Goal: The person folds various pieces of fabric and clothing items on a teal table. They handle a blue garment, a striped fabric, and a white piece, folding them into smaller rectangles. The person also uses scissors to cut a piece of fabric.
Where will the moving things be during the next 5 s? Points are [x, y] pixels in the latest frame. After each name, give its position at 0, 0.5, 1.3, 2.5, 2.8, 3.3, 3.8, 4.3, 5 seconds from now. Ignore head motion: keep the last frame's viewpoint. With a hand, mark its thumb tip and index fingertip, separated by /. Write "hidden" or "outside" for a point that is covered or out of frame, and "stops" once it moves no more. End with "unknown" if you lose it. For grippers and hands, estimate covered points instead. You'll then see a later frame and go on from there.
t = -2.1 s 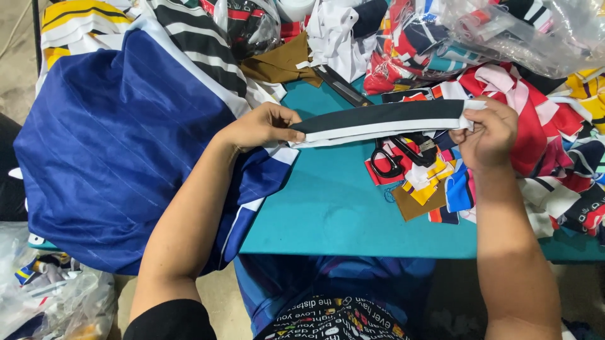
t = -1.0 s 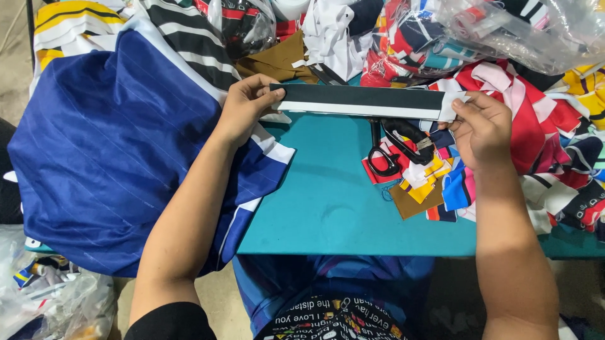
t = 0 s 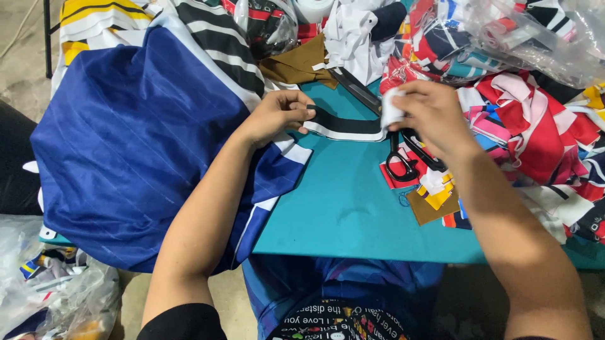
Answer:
black and white fabric strip: [352, 127] [319, 120] [330, 125] [338, 125] [338, 127] [339, 130] [334, 128] [349, 127] [345, 138]
left hand: [313, 115]/[314, 110] [312, 114]/[313, 113] [309, 113]/[308, 113] [319, 120]/[317, 116] [320, 127]/[330, 119] [319, 129]/[324, 126] [315, 127]/[317, 124] [331, 142]/[337, 140] [325, 150]/[341, 139]
right hand: [394, 98]/[395, 91] [313, 110]/[313, 104] [351, 124]/[348, 96] [351, 128]/[350, 121] [355, 128]/[354, 123] [352, 128]/[350, 119] [361, 127]/[357, 124] [373, 110]/[374, 112] [365, 120]/[365, 115]

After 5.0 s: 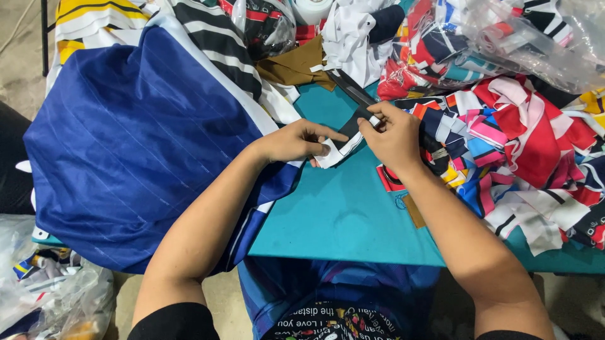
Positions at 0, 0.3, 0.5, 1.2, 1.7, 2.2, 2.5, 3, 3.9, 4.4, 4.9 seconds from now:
black and white fabric strip: [346, 140] [336, 147] [326, 149] [343, 140] [339, 140] [341, 137] [341, 136] [341, 133] [336, 135] [334, 135] [341, 143]
left hand: [326, 151]/[342, 141] [327, 146]/[338, 140] [334, 123]/[328, 152] [334, 145]/[342, 142] [334, 142]/[336, 138] [332, 133]/[334, 132] [328, 133]/[334, 130] [329, 133]/[333, 124] [330, 137]/[339, 123] [331, 138]/[342, 100] [336, 139]/[344, 142]
right hand: [367, 121]/[367, 116] [346, 129]/[346, 124] [332, 141]/[331, 134] [347, 141]/[342, 137] [344, 140]/[343, 140] [342, 140]/[345, 137] [341, 138]/[345, 134] [344, 134]/[345, 129] [344, 136]/[342, 122] [344, 133]/[343, 127] [345, 131]/[351, 113]

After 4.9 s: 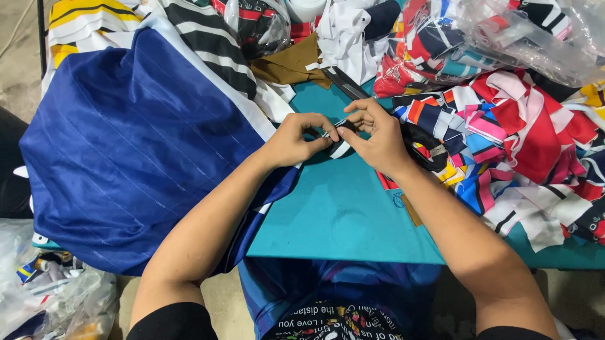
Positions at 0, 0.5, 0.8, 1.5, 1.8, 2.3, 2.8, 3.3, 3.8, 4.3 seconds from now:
black and white fabric strip: [337, 142] [339, 127] [340, 127] [341, 127] [339, 131] [333, 135] [338, 124] stops
left hand: [332, 138]/[339, 141] [330, 131]/[341, 127] [331, 131]/[342, 118] [332, 133]/[341, 95] [326, 132]/[336, 104] [328, 130]/[333, 125] [328, 128]/[332, 116] [319, 132]/[324, 115] [333, 131]/[338, 118] [326, 126]/[330, 127]
right hand: [341, 129]/[347, 111] [343, 121]/[347, 103] [345, 122]/[346, 104] [339, 129]/[335, 119] [342, 128]/[335, 121] [343, 127]/[331, 120] [336, 132]/[336, 123] [344, 120]/[342, 113] stops

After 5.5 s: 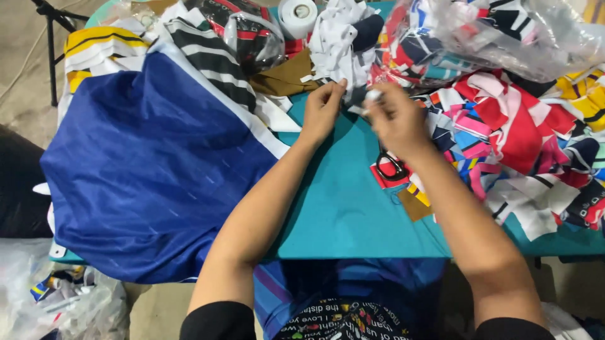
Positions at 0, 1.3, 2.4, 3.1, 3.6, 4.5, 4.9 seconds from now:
left hand: [342, 80]/[339, 107] [399, 161]/[374, 158] [389, 146]/[378, 153] [404, 160]/[395, 158] [397, 175]/[419, 128] [417, 121]/[411, 100] [438, 107]/[426, 112]
right hand: [370, 103]/[369, 91] [368, 132]/[355, 121] [450, 193]/[466, 176] [427, 139]/[442, 142] [378, 173]/[371, 162] [479, 144]/[536, 102] [466, 149]/[495, 110]

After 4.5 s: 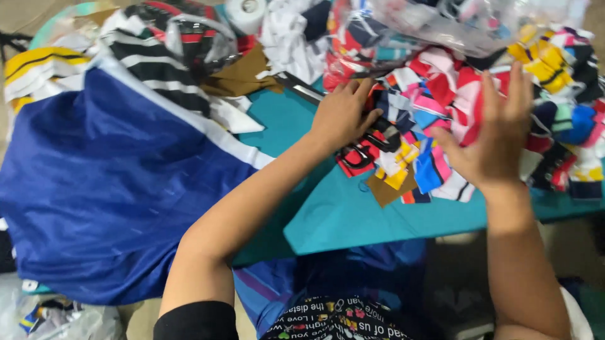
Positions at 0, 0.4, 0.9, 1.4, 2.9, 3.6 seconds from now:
navy fabric strip with orange stripe: [386, 102] [386, 102] [383, 125] [384, 119] [308, 84] [330, 137]
left hand: [379, 109]/[370, 89] [392, 94]/[382, 100] [370, 133]/[379, 124] [378, 105]/[381, 105] [267, 52]/[263, 85] [293, 117]/[284, 118]
right hand: [436, 126]/[484, 79] [429, 132]/[451, 90] [430, 130]/[453, 90] [431, 130]/[453, 93] [432, 127]/[451, 94] [383, 126]/[386, 97]

